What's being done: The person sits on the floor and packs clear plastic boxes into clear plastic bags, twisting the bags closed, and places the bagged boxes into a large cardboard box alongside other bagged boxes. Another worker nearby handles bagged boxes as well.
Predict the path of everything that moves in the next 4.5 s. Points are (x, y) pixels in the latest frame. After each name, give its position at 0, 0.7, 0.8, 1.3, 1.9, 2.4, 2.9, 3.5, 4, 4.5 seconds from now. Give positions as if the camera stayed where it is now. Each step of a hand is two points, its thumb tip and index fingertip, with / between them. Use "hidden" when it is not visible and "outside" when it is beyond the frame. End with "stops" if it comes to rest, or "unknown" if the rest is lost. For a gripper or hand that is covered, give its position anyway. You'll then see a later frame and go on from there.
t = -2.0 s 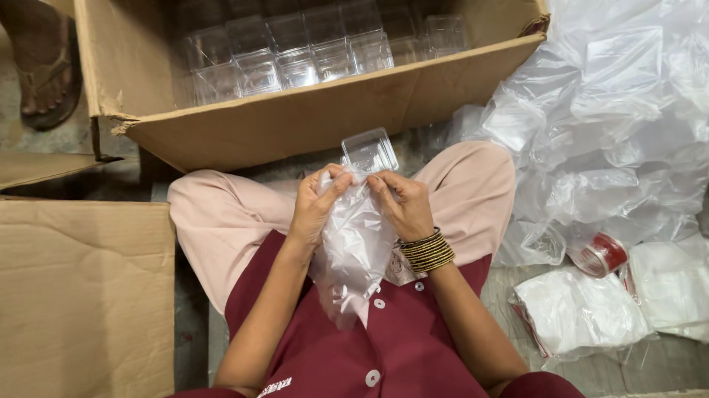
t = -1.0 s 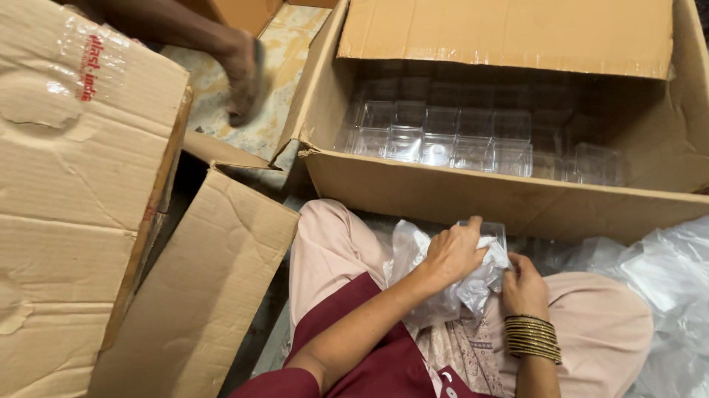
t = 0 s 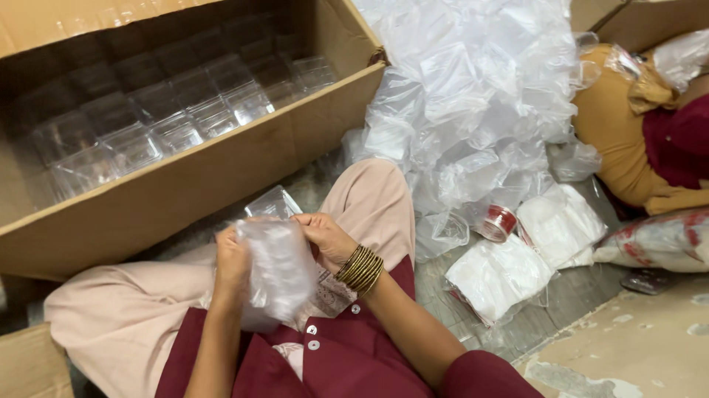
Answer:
bunch of clear plastic bags: (249, 298) (278, 273) (274, 280) (280, 272) (279, 295) (260, 275) (270, 279) (265, 277) (261, 278) (244, 274)
clear plastic box: (274, 207) (274, 207) (274, 207) (274, 207) (274, 207) (283, 211) (277, 234) (329, 184) hidden hidden
clear plastic bag: hidden hidden hidden hidden (296, 241) (286, 238) (284, 249) (338, 206) hidden hidden
left hand: (263, 225)/(265, 222) (250, 221)/(271, 209) (251, 219)/(270, 217) (262, 225)/(268, 227) (259, 244)/(269, 244) (275, 219)/(257, 198) (262, 220)/(262, 224) (250, 228)/(265, 236) (244, 258)/(249, 236) (230, 227)/(235, 226)
right hand: (292, 222)/(286, 231) (391, 107)/(396, 91) (319, 194)/(311, 173) (284, 227)/(296, 231) (320, 207)/(314, 214) (312, 212)/(308, 201) (291, 220)/(280, 215) (366, 179)/(353, 180) outside outside

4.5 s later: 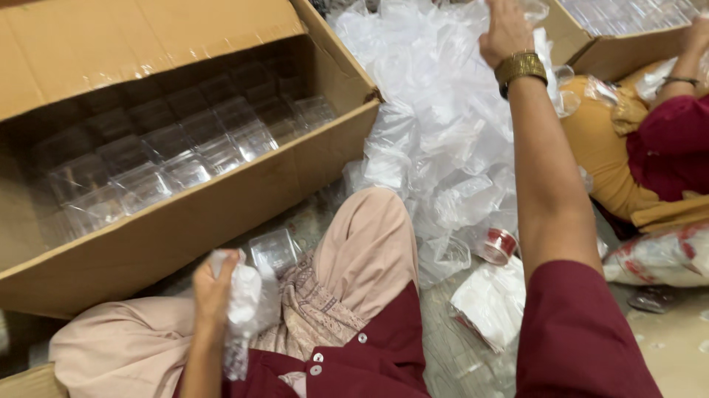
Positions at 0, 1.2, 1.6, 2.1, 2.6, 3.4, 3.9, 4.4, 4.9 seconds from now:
bunch of clear plastic bags: (246, 304) (244, 308) (245, 306) (261, 307) (266, 302) (264, 300) (262, 297) (258, 294) (264, 297)
clear plastic box: (315, 113) (315, 113) (331, 140) (277, 207) (283, 254) stops
clear plastic box: hidden (243, 117) (243, 117) (243, 117) (243, 117) (249, 109) (259, 95) hidden hidden
clear plastic box: (254, 140) (254, 140) (254, 140) (254, 140) (254, 140) (254, 140) (256, 146) (238, 138) (299, 249)
left hand: (233, 256)/(237, 256) (252, 276)/(246, 264) (255, 270)/(246, 258) (281, 283)/(282, 277) (280, 280)/(276, 277) (275, 271)/(273, 271) (273, 268)/(272, 268) (273, 268)/(271, 266) (282, 270)/(278, 269)
right hand: (481, 30)/outside (311, 122)/(314, 108) (343, 135)/(335, 126) (304, 191)/(276, 182) (270, 159)/(272, 161) (251, 102)/(262, 106) (255, 147)/(260, 127) (248, 136)/(239, 117) (313, 254)/(300, 216)

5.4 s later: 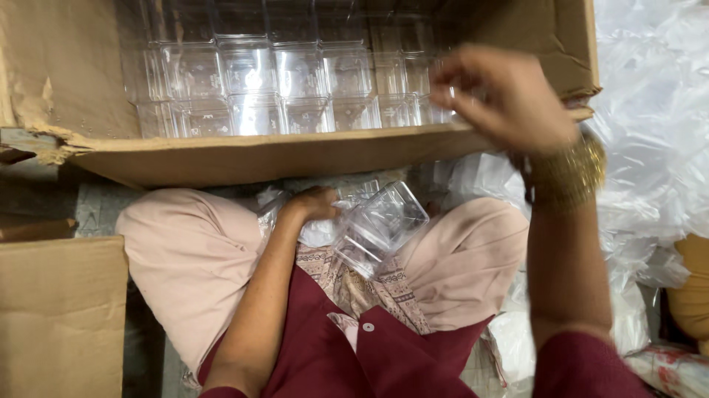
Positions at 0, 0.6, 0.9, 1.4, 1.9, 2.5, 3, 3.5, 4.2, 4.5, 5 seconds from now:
bunch of clear plastic bags: (314, 232) (309, 234) (314, 235) (276, 266) (281, 258) (293, 227) (335, 319) (324, 256) (367, 310) (368, 312) (371, 318)
clear plastic box: (363, 243) (363, 243) (331, 241) (353, 280) (350, 265) (355, 240) outside stops
clear plastic box: (393, 214) (393, 214) (393, 214) (393, 214) (393, 214) (393, 214) (398, 250) (421, 219) stops
clear plastic box: (393, 75) (400, 84) (439, 138) (407, 211) (405, 218) (406, 223) (426, 250) (451, 205) (458, 205) stops
left hand: (343, 214)/(338, 205) (346, 217)/(340, 205) (345, 211)/(335, 204) (315, 265)/(318, 210) (331, 259)/(304, 196) (341, 226)/(306, 169) (372, 304)/(359, 235) (374, 245)/(380, 217) (372, 253)/(384, 257) (391, 257)/(382, 258) (393, 270)/(393, 258)
right hand: (437, 108)/(437, 91) (394, 113)/(402, 81) (476, 140)/(480, 99) (424, 212)/(432, 198) (433, 225)/(447, 200) (443, 239)/(457, 214) (391, 298)/(434, 258) (447, 227)/(473, 201) (409, 286)/(432, 258) (424, 264)/(420, 266) (418, 270)/(411, 262)

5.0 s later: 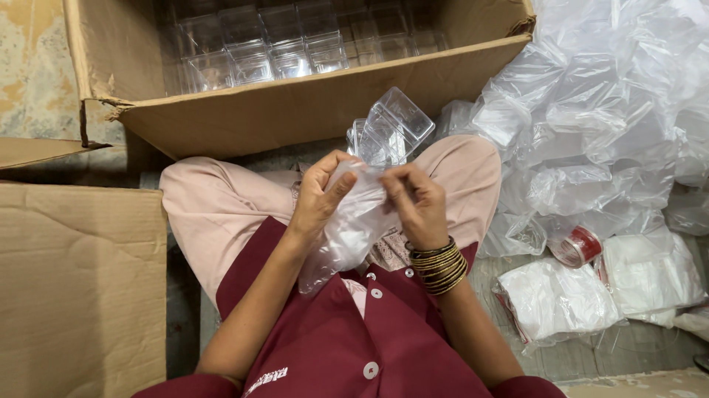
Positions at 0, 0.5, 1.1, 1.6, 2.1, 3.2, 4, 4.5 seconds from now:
bunch of clear plastic bags: (347, 227) (349, 231) (344, 232) (376, 198) (350, 189) (351, 207) (352, 206) (361, 208)
clear plastic box: (402, 117) (402, 117) (402, 117) (402, 117) (388, 147) hidden hidden hidden
clear plastic bag: (368, 199) (354, 212) (361, 209) (406, 159) (375, 161) hidden hidden hidden
left hand: (355, 178)/(361, 175) (362, 180)/(363, 179) (350, 181)/(351, 185) (379, 153)/(379, 145) (369, 125)/(375, 126) (353, 164)/(365, 161) (362, 160)/(361, 168) (360, 162)/(358, 165)
right hand: (383, 184)/(380, 181) (380, 183)/(374, 183) (390, 184)/(387, 191) (443, 150)/(443, 119) (420, 144)/(412, 120) outside (380, 175)/(382, 172) (379, 174)/(381, 184)

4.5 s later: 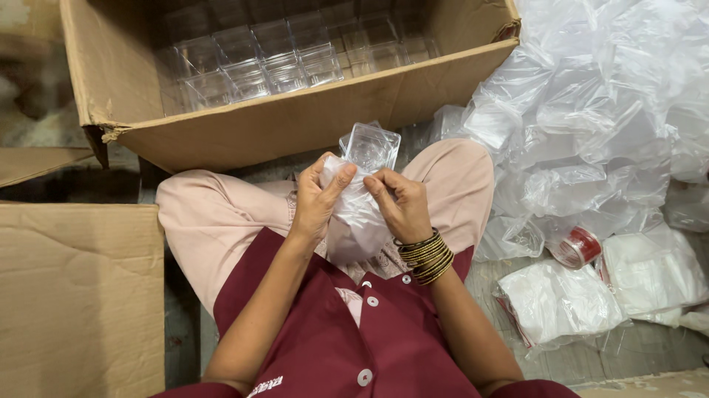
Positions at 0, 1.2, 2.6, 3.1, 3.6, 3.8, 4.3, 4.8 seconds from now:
bunch of clear plastic bags: (352, 216) (287, 168) (332, 228) (353, 214) (355, 221) stops
clear plastic box: (372, 148) (372, 153) (429, 109) hidden hidden hidden hidden hidden
clear plastic bag: (361, 201) (359, 191) (433, 123) hidden hidden hidden hidden hidden
left hand: (350, 170)/(348, 172) (368, 162)/(367, 125) (353, 173)/(357, 183) (339, 161)/(360, 162) (345, 166)/(356, 173) (348, 174)/(354, 172) (348, 174)/(348, 169) (345, 175)/(347, 172)
right hand: (369, 181)/(372, 191) (390, 189)/(398, 167) (475, 146)/(473, 156) (424, 145)/(427, 125) (368, 171)/(374, 183) (364, 177)/(369, 191) (365, 177)/(363, 181) (370, 177)/(366, 176)

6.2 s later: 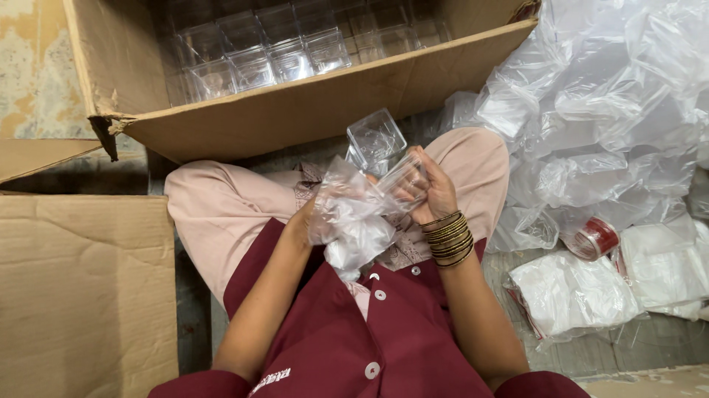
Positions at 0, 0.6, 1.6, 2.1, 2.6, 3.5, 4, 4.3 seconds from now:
bunch of clear plastic bags: (357, 241) (298, 176) (336, 203) (313, 199) (324, 223) (356, 207) stops
clear plastic box: (377, 137) (378, 138) (351, 160) (339, 174) (353, 216) hidden hidden hidden
clear plastic bag: (360, 197) (360, 160) (330, 164) (331, 165) (361, 205) hidden hidden hidden
left hand: (359, 213)/(366, 183) (369, 143)/(359, 112) (341, 139)/(341, 132) (332, 145)/(335, 143) (372, 173)/(377, 178) (338, 148)/(360, 147) (353, 161)/(353, 159) (350, 165)/(352, 171)
right hand: (420, 156)/(414, 159) (407, 157)/(405, 134) (379, 151)/(368, 133) (363, 168)/(355, 162) (419, 160)/(415, 162) (379, 176)/(388, 148) (368, 168)/(367, 171) (383, 163)/(373, 165)

